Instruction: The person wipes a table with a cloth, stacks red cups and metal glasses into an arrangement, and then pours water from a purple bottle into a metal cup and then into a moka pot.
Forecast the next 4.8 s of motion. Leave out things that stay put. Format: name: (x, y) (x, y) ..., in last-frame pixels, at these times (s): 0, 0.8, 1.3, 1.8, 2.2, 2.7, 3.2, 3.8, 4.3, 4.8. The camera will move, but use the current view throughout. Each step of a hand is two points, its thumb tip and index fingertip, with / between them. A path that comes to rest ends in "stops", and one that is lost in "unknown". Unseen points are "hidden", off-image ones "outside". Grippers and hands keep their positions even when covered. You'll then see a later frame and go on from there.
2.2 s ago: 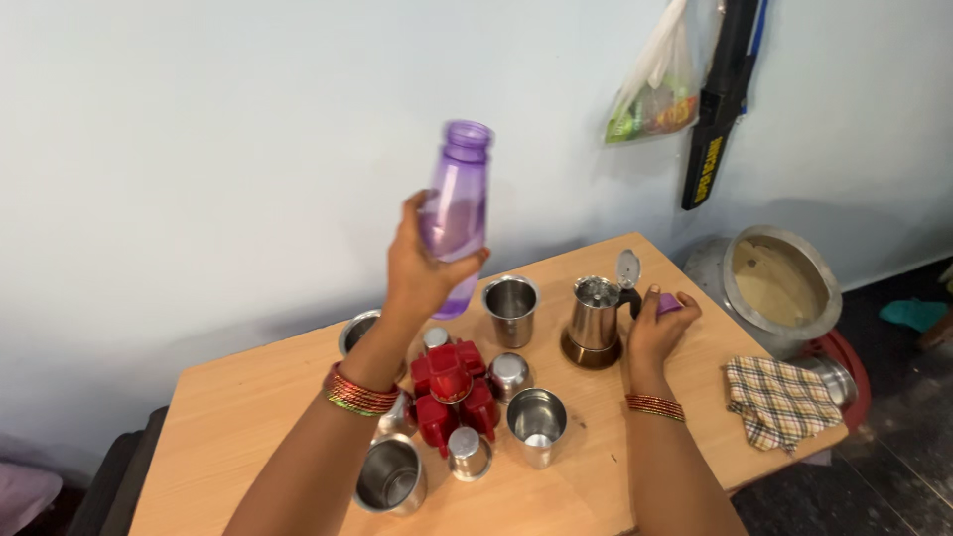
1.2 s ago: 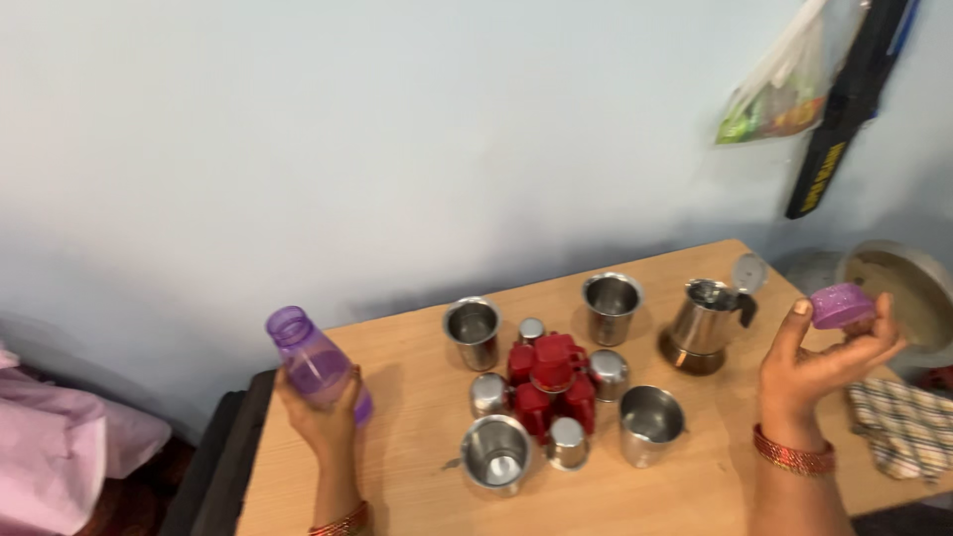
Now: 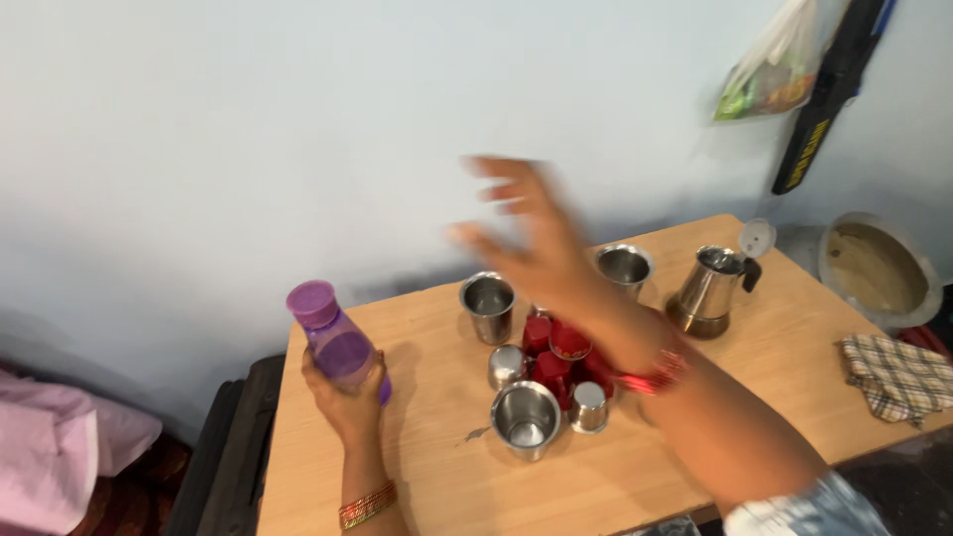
steel moka pot: (707, 292) (709, 299) (702, 299) (704, 303) (746, 329) (742, 353) (746, 353) (747, 350) (754, 343) (759, 334)
left hand: (385, 355)/(308, 345) (382, 361)/(307, 346) (381, 360)/(307, 346) (382, 360)/(309, 345) (382, 359)/(309, 344) (382, 361)/(310, 345) (383, 361)/(308, 344) (383, 360)/(304, 347) (373, 358)/(292, 356) (362, 359)/(297, 359)
right hand: (468, 243)/(480, 176) (763, 253)/(741, 257) (724, 257)/(728, 268) (725, 261)/(730, 273) (761, 286)/(776, 288) (720, 325)/(754, 325) (722, 338)/(767, 328) (719, 341)/(764, 328) (719, 339)/(760, 325) (705, 345)/(748, 323)

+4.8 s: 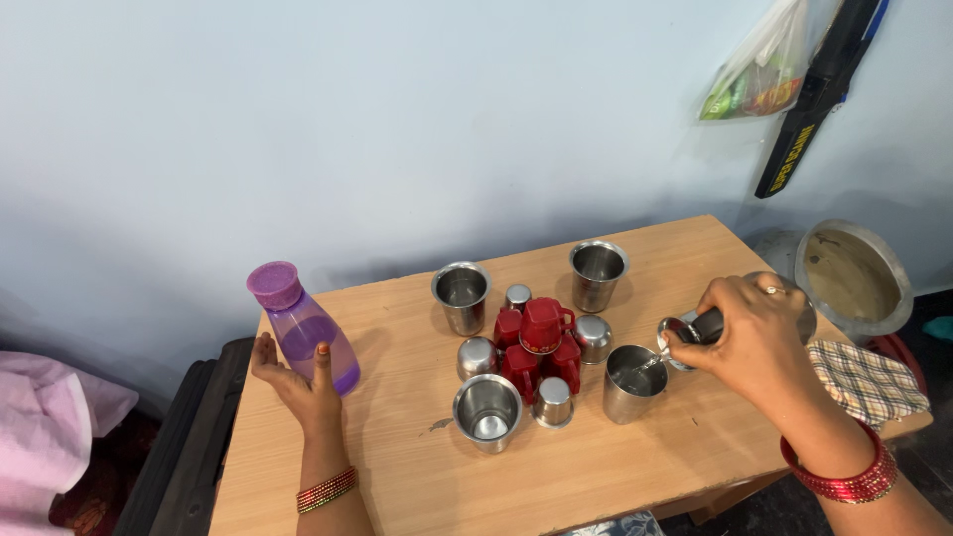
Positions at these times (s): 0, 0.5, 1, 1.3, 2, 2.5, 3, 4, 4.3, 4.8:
steel moka pot: (718, 328) (717, 315) (711, 311) (710, 308) (707, 302) (709, 295) (703, 308) (596, 315) (549, 323) (543, 308)
left hand: (325, 341)/(261, 339) (323, 345)/(261, 339) (317, 346)/(261, 339) (314, 348)/(258, 342) (311, 350)/(258, 342) (309, 351)/(258, 344) (305, 351)/(258, 343) (274, 373)/(251, 360) (279, 369)/(257, 359) (282, 366)/(261, 358)
right hand: (665, 337)/(708, 317) (652, 343)/(690, 318) (642, 349)/(677, 321) (644, 351)/(678, 322) (638, 354)/(671, 322) (641, 348)/(674, 319) (642, 337)/(683, 313) (575, 324)/(609, 294) (496, 371)/(520, 337) (489, 379)/(503, 343)

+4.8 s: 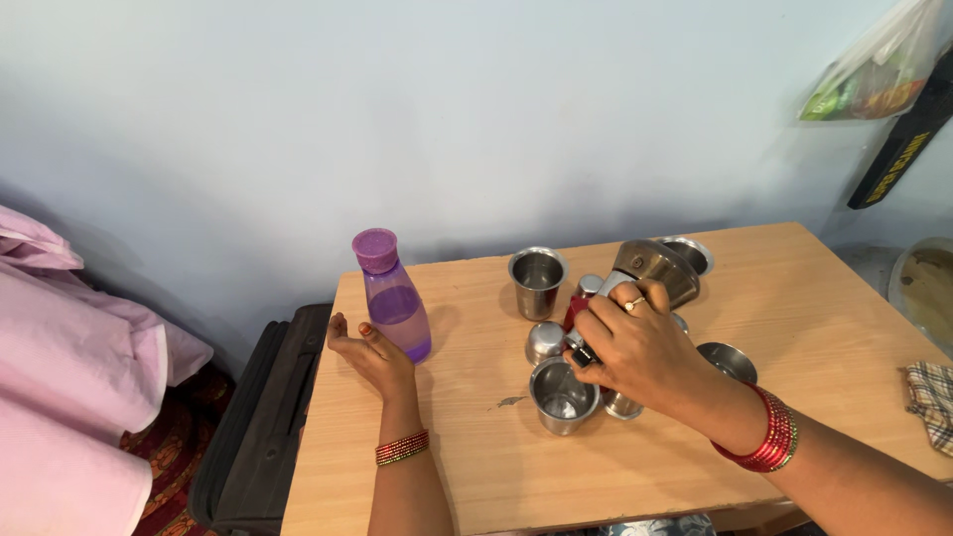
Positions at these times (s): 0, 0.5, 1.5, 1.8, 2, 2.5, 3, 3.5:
steel moka pot: (633, 298) (617, 305) (605, 299) (579, 282) (524, 296) (488, 333) (490, 336) (490, 344)
left hand: (363, 329)/(340, 320) (363, 330)/(342, 322) (376, 339)/(342, 322) (463, 337)/(405, 309) (491, 346)/(426, 288) (515, 339)/(473, 302) (513, 344)/(478, 311) (513, 350)/(478, 314)
right hand: (569, 363)/(588, 329) (566, 377)/(578, 348) (577, 345)/(609, 310) (565, 268)/(594, 253) (515, 276)/(543, 269) (483, 282)/(494, 294) (509, 282)/(507, 291) (512, 284)/(497, 299)

